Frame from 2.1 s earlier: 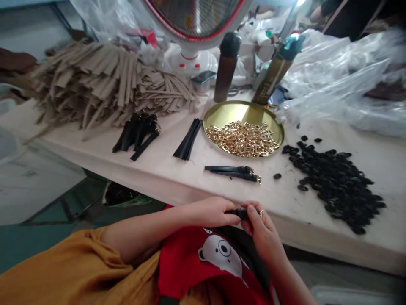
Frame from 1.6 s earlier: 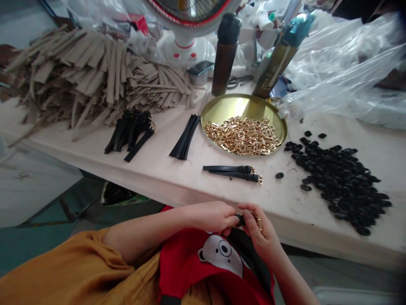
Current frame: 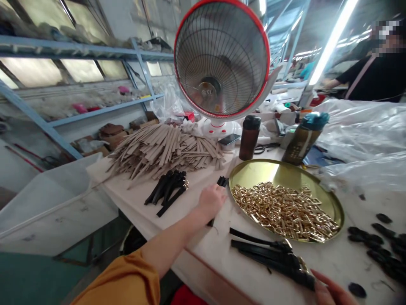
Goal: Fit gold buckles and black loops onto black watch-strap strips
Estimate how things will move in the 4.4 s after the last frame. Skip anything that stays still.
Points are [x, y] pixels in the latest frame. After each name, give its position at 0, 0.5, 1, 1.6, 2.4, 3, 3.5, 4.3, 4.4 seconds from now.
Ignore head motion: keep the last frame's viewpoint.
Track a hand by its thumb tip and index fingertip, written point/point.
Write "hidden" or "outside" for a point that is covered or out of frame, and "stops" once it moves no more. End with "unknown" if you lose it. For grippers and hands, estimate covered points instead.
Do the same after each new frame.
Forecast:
black strap with gold buckle: [282, 294] [275, 265] [274, 268] [275, 258] stops
black strap strip: [208, 206] [208, 206] [206, 213] [229, 220] [241, 219] [245, 254] [272, 287] [296, 297] [296, 300]
small black loop: [357, 290] [357, 290] [357, 290] [357, 290] [357, 290] [357, 290] [354, 284] outside outside
left hand: [229, 199]/[227, 195] [218, 192]/[215, 191] [220, 192]/[216, 190] [245, 204]/[249, 210] [251, 212]/[260, 210] [264, 251]/[272, 251] [298, 283]/[304, 293] [304, 301]/outside [305, 304]/outside

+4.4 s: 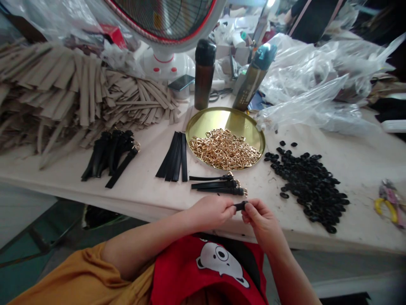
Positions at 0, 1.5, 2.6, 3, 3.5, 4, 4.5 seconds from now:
black strap strip: [232, 209] [223, 185] [207, 198] [215, 193] [224, 196] [225, 207] [227, 208]
gold buckle: hidden [248, 158] [234, 174] [237, 185] [244, 189] [231, 204] [232, 205]
left hand: [237, 208]/[234, 217] [227, 185]/[225, 190] [224, 185]/[222, 186] [234, 188]/[229, 190] [233, 198]/[232, 204] [230, 214]/[233, 210] [234, 212]/[231, 215]
right hand: [245, 204]/[244, 206] [249, 159]/[248, 160] [240, 166]/[238, 167] [234, 189]/[237, 180] [249, 192]/[247, 182] [234, 207]/[232, 205] [237, 208]/[234, 208]

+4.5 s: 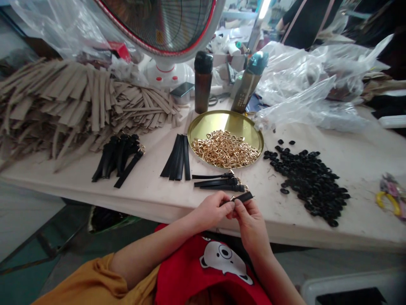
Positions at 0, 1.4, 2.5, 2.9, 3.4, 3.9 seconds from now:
black strap strip: [229, 202] [235, 196] [229, 203] [233, 195] [229, 189] [227, 187]
small black loop: hidden [281, 189] [240, 200] [266, 186] stops
left hand: [235, 205]/[233, 209] [242, 196]/[239, 202] [237, 204]/[239, 208] [236, 195]/[238, 197] [234, 187]/[234, 190] [234, 187]/[234, 189]
right hand: [238, 201]/[235, 202] [282, 190]/[280, 188] [243, 200]/[240, 195] [263, 185]/[261, 186] [281, 154]/[279, 153] [271, 151]/[271, 150]

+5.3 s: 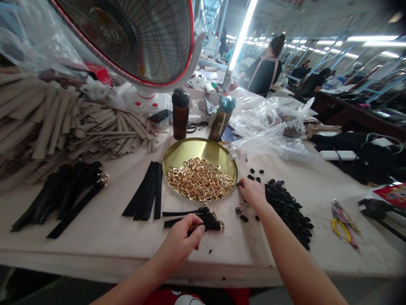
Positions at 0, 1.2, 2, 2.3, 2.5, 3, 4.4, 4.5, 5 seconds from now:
black strap strip: [198, 224] [195, 250] [200, 252] [204, 252] [207, 252] [206, 248] [193, 258] [192, 259] [193, 270]
gold buckle: hidden hidden hidden hidden hidden [210, 248] [214, 250] [213, 252] [217, 266]
small black loop: [239, 184] [215, 243] [212, 248] [218, 248] [221, 248] [219, 244] [201, 257] [200, 259] [196, 270]
left hand: [204, 227]/[202, 231] [201, 254]/[203, 258] [208, 253]/[207, 260] [214, 253]/[217, 260] [215, 256]/[219, 257] [206, 253]/[211, 239] [196, 268]/[197, 260] [196, 269]/[197, 261] [194, 275]/[194, 274]
right hand: [240, 184]/[239, 184] [216, 243]/[205, 233] [217, 249]/[208, 238] [224, 245]/[213, 239] [226, 244]/[217, 238] [215, 244]/[213, 237] [206, 252]/[211, 245] [205, 253]/[207, 246] [202, 263]/[206, 263]

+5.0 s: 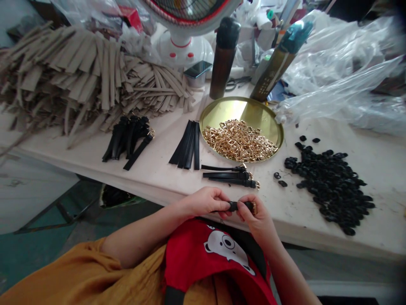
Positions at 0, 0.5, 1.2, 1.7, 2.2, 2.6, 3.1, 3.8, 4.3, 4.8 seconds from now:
black strap strip: [230, 206] [230, 207] [238, 204] [242, 195] [235, 197] [237, 203] [241, 200] [237, 197] [238, 203] [238, 212]
gold buckle: [253, 207] [256, 213] [258, 210] [262, 198] [261, 196] [262, 206] [264, 201] [260, 202] [260, 203] [258, 212]
small black loop: [233, 206] [236, 209] [241, 205] [246, 195] [244, 195] [242, 202] [246, 201] [243, 198] [244, 204] [242, 212]
left hand: [232, 208]/[231, 208] [233, 216]/[237, 211] [240, 209]/[242, 210] [242, 195]/[241, 197] [243, 192]/[241, 196] [239, 199]/[235, 207] [244, 205]/[239, 209] [243, 205]/[237, 202] [242, 210]/[236, 205] [243, 208]/[235, 219]
right hand: [238, 203]/[241, 205] [242, 207]/[242, 209] [246, 203]/[242, 198] [249, 188]/[244, 185] [250, 189]/[243, 185] [248, 197]/[241, 190] [252, 194]/[246, 189] [247, 192]/[241, 189] [247, 195]/[240, 192] [245, 204]/[237, 196]

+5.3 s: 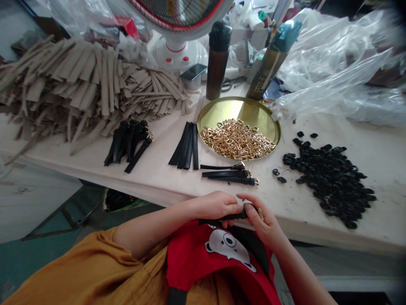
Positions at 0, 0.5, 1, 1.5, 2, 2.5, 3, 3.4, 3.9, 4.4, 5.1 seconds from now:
black strap strip: [232, 216] [238, 205] [224, 180] stops
black strap strip: [179, 145] [179, 145] [179, 145] [178, 144] [209, 160] [245, 186] [239, 198] [236, 219] [228, 224] [240, 208] [243, 255]
gold buckle: [260, 213] [259, 209] [248, 177] stops
small black loop: [282, 180] [282, 180] [282, 180] [282, 180] [282, 180] [282, 180] [282, 181] [275, 199] [263, 200] [269, 204] [256, 244]
left hand: [245, 209]/[238, 221] [243, 212]/[239, 218] [202, 152]/[201, 148] [181, 139]/[179, 142] [204, 163]/[202, 165] [236, 196]/[240, 193] [238, 202]/[234, 197] [256, 212]/[252, 212] [247, 218]/[245, 217] [250, 208]/[245, 215] [245, 252]/[240, 255]
right hand: [246, 206]/[237, 199] [247, 201]/[239, 191] [247, 180]/[253, 173] [255, 182]/[257, 176] [259, 191]/[261, 181] [268, 187]/[268, 185] [281, 182]/[284, 183] [281, 197]/[278, 199] [267, 201]/[265, 195] [274, 205]/[269, 202] [257, 249]/[251, 232]

